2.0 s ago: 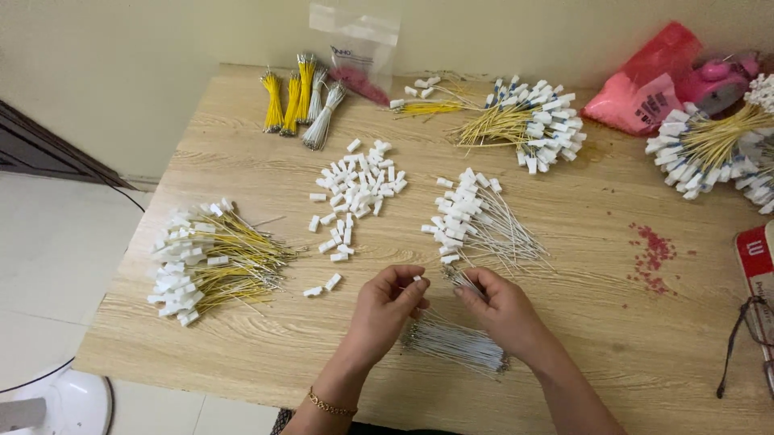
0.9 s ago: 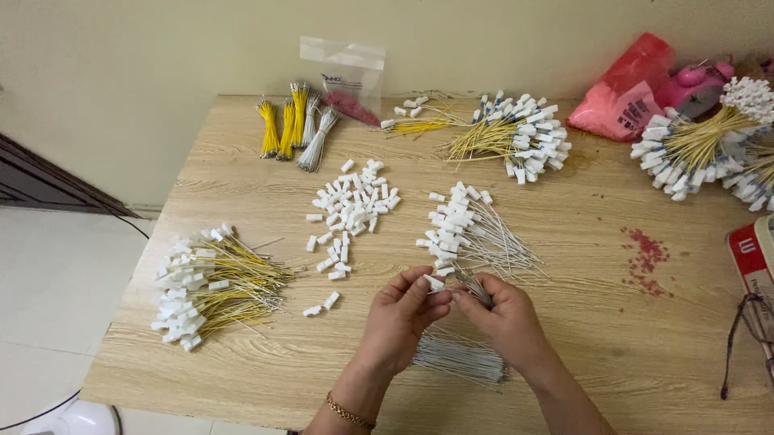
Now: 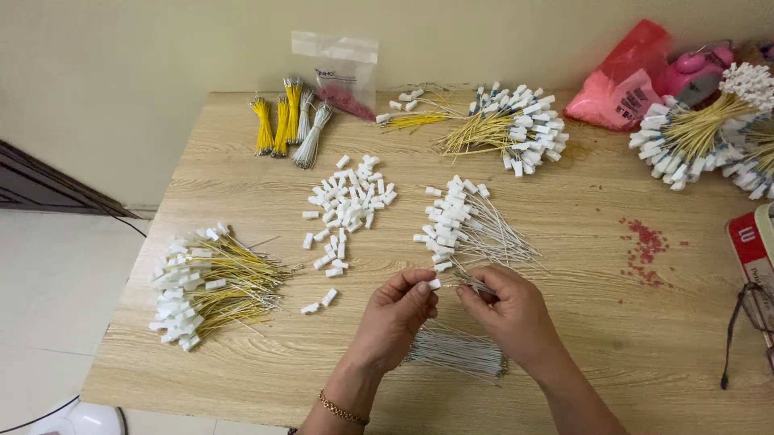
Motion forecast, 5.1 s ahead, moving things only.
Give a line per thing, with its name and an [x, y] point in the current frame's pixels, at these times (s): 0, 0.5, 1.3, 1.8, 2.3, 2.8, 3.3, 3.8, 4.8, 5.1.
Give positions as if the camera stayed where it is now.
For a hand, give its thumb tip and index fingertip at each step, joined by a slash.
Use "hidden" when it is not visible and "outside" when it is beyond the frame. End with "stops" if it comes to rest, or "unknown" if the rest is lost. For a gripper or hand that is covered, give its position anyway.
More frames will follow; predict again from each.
bunch of white wires: [476, 284] [469, 287] [460, 270] [478, 261] [473, 283] [472, 280] [484, 274] [480, 284] [473, 288] [470, 291]
white plastic connector: [329, 296] [329, 296] hidden hidden [438, 285] [442, 284] [441, 281] [436, 283] stops
left hand: [425, 286]/[434, 277] [423, 284]/[434, 277] [361, 286]/[349, 266] [378, 289]/[375, 283] [436, 286]/[442, 281] [438, 286]/[444, 287] [437, 283]/[443, 286] [429, 283]/[433, 281] [430, 282]/[435, 281] [430, 282]/[438, 285]
right hand: [460, 292]/[459, 283] [454, 295]/[454, 286] [461, 278]/[460, 277] [472, 272]/[470, 264] [456, 292]/[456, 292] [458, 285]/[457, 292] [469, 276]/[464, 287] [460, 292]/[460, 292] [456, 298]/[457, 294] [452, 300]/[450, 292]

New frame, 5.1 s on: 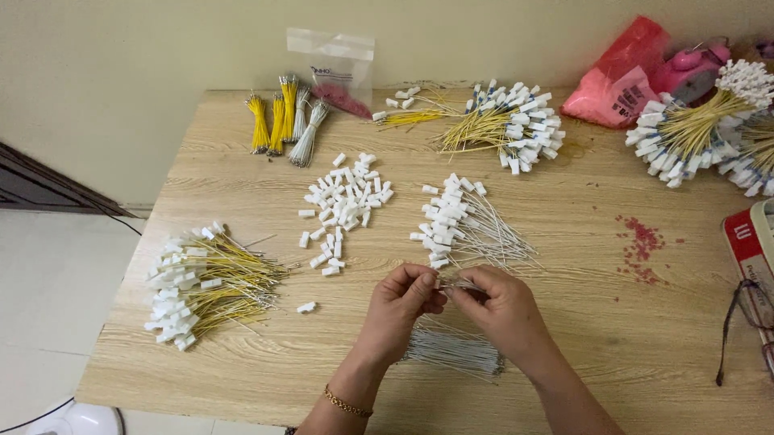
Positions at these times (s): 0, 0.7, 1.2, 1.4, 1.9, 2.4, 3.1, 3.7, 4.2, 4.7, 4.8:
bunch of white wires: [468, 285] [450, 286] [473, 255] [475, 258] [475, 278] [473, 281] [468, 281] [470, 283] [465, 281] [485, 258] [482, 258]
white plastic connector: [306, 307] [306, 307] [355, 292] [376, 285] [435, 267] [433, 272] [437, 277] [440, 280] [437, 279] [428, 282] [428, 282]
white plastic connector: [330, 271] [330, 271] [330, 271] [330, 271] [330, 271] [330, 271] [330, 271] [330, 271] [330, 271] [364, 270] [371, 270]
left hand: [428, 276]/[437, 280] [426, 276]/[434, 277] [302, 318]/[308, 301] [314, 305]/[320, 286] [426, 271]/[430, 261] [420, 265]/[424, 263] [423, 274]/[426, 268] [430, 277]/[431, 271] [428, 277]/[430, 274] [336, 278]/[333, 268] [358, 284]/[355, 264]
right hand: [450, 294]/[449, 286] [441, 293]/[441, 284] [474, 264]/[474, 253] [467, 267]/[467, 256] [459, 285]/[454, 272] [456, 288]/[455, 277] [454, 287]/[454, 280] [454, 288]/[453, 284] [454, 288]/[456, 292] [478, 264]/[474, 260] [475, 269]/[468, 257]

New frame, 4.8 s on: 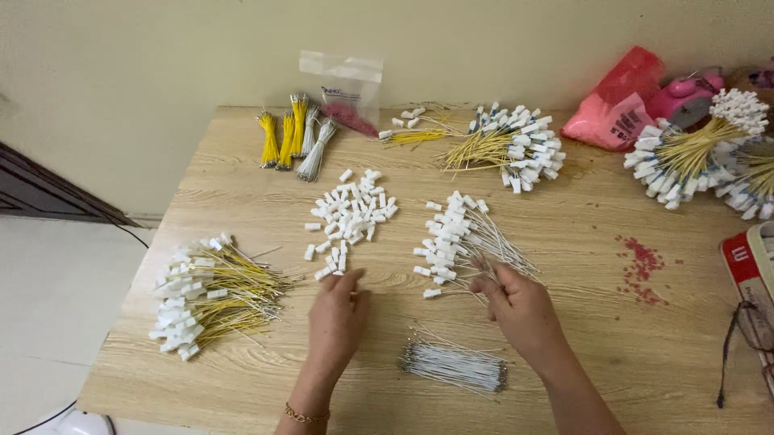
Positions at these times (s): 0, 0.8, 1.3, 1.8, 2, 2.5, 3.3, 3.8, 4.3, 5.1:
bunch of white wires: [486, 269] [476, 292] [472, 292] [469, 291] [466, 293] [478, 273] [465, 288] [460, 291] [470, 296] [476, 290]
white plastic connector: [377, 281] [438, 280] [448, 287] [450, 289] [448, 291] [435, 290] hidden hidden hidden hidden
white plastic connector: [342, 273] [342, 273] [342, 273] [342, 273] [342, 273] [347, 272] [425, 289] [441, 287] stops
left hand: [364, 293]/[362, 274] [425, 273]/[433, 268] [436, 280]/[439, 279] [438, 281]/[439, 284] [436, 284]/[437, 287] [359, 274]/[343, 268] [427, 297]/[431, 283] [435, 286]/[445, 280] [437, 287]/[443, 286] [429, 281]/[435, 283]
right hand: [480, 280]/[473, 269] [460, 297]/[457, 287] [458, 298]/[461, 293] [457, 298]/[458, 296] [454, 301]/[454, 298] [478, 274]/[475, 268] [458, 296]/[458, 303] [458, 299]/[456, 308] [460, 300]/[457, 302] [461, 296]/[456, 289]

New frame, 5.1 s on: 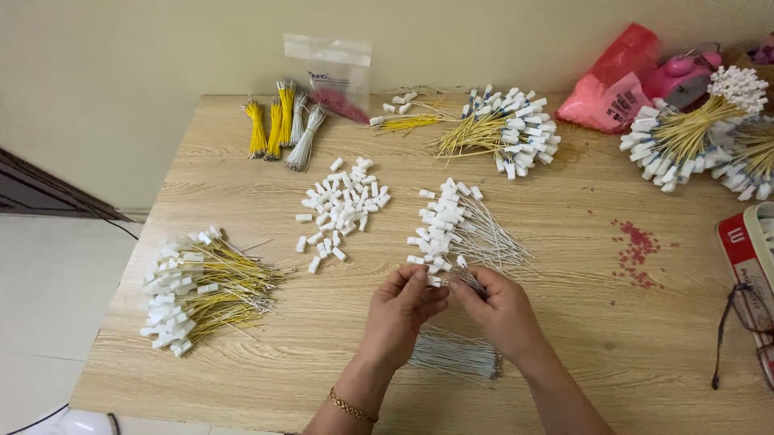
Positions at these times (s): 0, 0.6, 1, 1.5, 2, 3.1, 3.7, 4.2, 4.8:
white plastic connector: [339, 254] [339, 254] [339, 254] [339, 254] [339, 254] hidden [428, 275] [425, 277] [432, 278]
left hand: [421, 273]/[428, 275] [415, 272]/[422, 273] [421, 275]/[426, 274] [427, 277]/[431, 278] [426, 271]/[432, 271] [397, 269]/[408, 265] [411, 267]/[426, 268] [407, 268]/[425, 269] [417, 270]/[431, 271]
right hand: [454, 287]/[449, 281] [459, 281]/[453, 281] [452, 286]/[451, 287] [454, 285]/[452, 288] [451, 280]/[454, 285] [467, 276]/[466, 277] [456, 287]/[451, 279] [454, 293]/[455, 283] [453, 289]/[455, 286]

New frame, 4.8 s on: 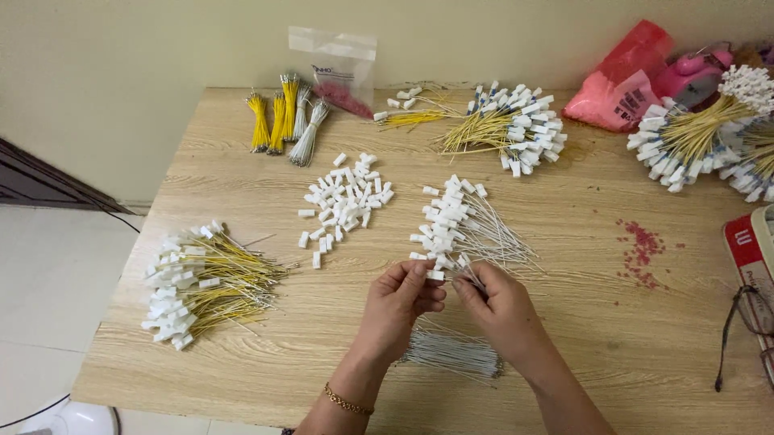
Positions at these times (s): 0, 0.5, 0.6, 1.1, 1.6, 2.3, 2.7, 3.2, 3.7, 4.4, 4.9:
bunch of white wires: [473, 278] [469, 276] [463, 266] [484, 260] [476, 279] [478, 279] [469, 283] [467, 283] [466, 267] [473, 277] [473, 283]
white plastic connector: [316, 260] [316, 260] [316, 260] [374, 270] [436, 280] [437, 278] [442, 280] [445, 280] [429, 285] [429, 285] hidden
white plastic connector: [304, 239] [304, 239] [304, 239] [304, 239] [304, 239] [304, 239] [304, 239] [304, 239] [347, 251] [409, 269] [435, 280]
left hand: [420, 266]/[435, 267] [427, 272]/[435, 269] [388, 261]/[376, 246] [323, 262]/[319, 257] [437, 287]/[445, 275] [426, 274]/[435, 267] [430, 275]/[437, 271] [433, 275]/[439, 273] [334, 246]/[318, 227] [406, 276]/[410, 260] [425, 282]/[433, 269]
right hand: [457, 285]/[459, 282] [456, 281]/[457, 279] [463, 275]/[465, 272] [475, 270]/[472, 263] [461, 287]/[460, 283] [463, 289]/[461, 283] [454, 293]/[451, 285] [454, 289]/[457, 282] [463, 271]/[463, 262] [465, 285]/[459, 275] [462, 290]/[459, 283]

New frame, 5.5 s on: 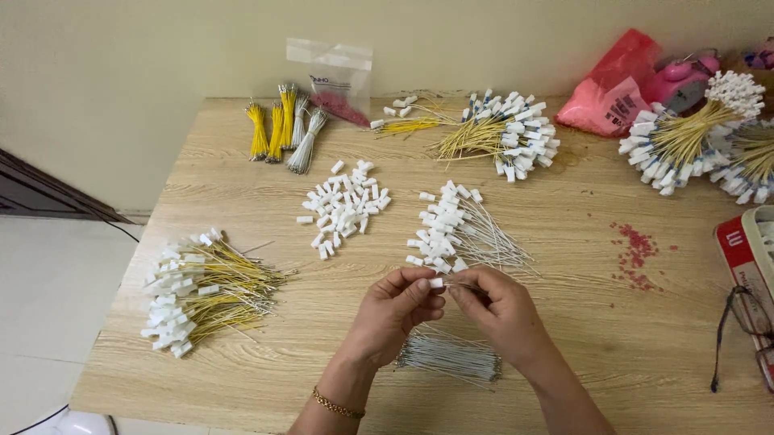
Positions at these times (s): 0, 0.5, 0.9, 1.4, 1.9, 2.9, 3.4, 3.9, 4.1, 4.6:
white plastic connector: [323, 251] [323, 251] [352, 258] [392, 267] [439, 277] [432, 280] stops
left hand: [423, 282]/[433, 276] [427, 287]/[435, 283] [347, 254]/[342, 241] [327, 254]/[324, 239] [434, 279]/[441, 275] [420, 272]/[432, 266] [416, 269]/[431, 277] [415, 272]/[425, 280] [419, 272]/[429, 280] [424, 273]/[429, 281]
right hand: [455, 294]/[452, 285] [453, 294]/[453, 294] [462, 274]/[457, 264] [462, 277]/[466, 273] [452, 291]/[450, 293] [457, 291]/[453, 286] [454, 293]/[456, 283] stops

